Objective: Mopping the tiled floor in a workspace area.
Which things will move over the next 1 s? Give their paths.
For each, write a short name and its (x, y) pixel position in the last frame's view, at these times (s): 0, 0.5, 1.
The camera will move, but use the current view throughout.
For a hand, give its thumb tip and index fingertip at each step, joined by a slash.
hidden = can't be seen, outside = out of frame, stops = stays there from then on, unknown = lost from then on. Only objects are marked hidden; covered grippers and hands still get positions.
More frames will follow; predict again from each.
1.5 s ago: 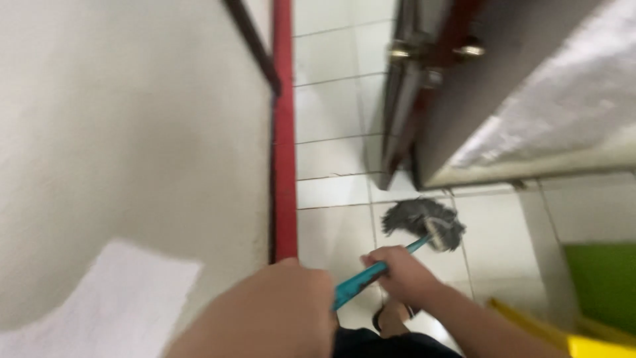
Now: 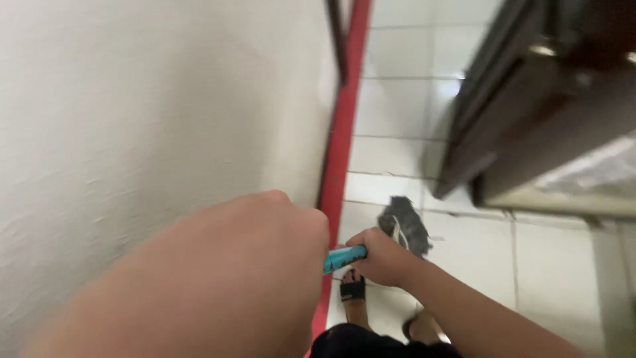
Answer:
mop with teal handle and gray head: (396, 237) (621, 282) outside
left hand: (257, 315)/(243, 320) (553, 302)/(554, 283) outside
right hand: (353, 263)/(353, 265) (531, 289)/(522, 279) (557, 275)/(563, 286)

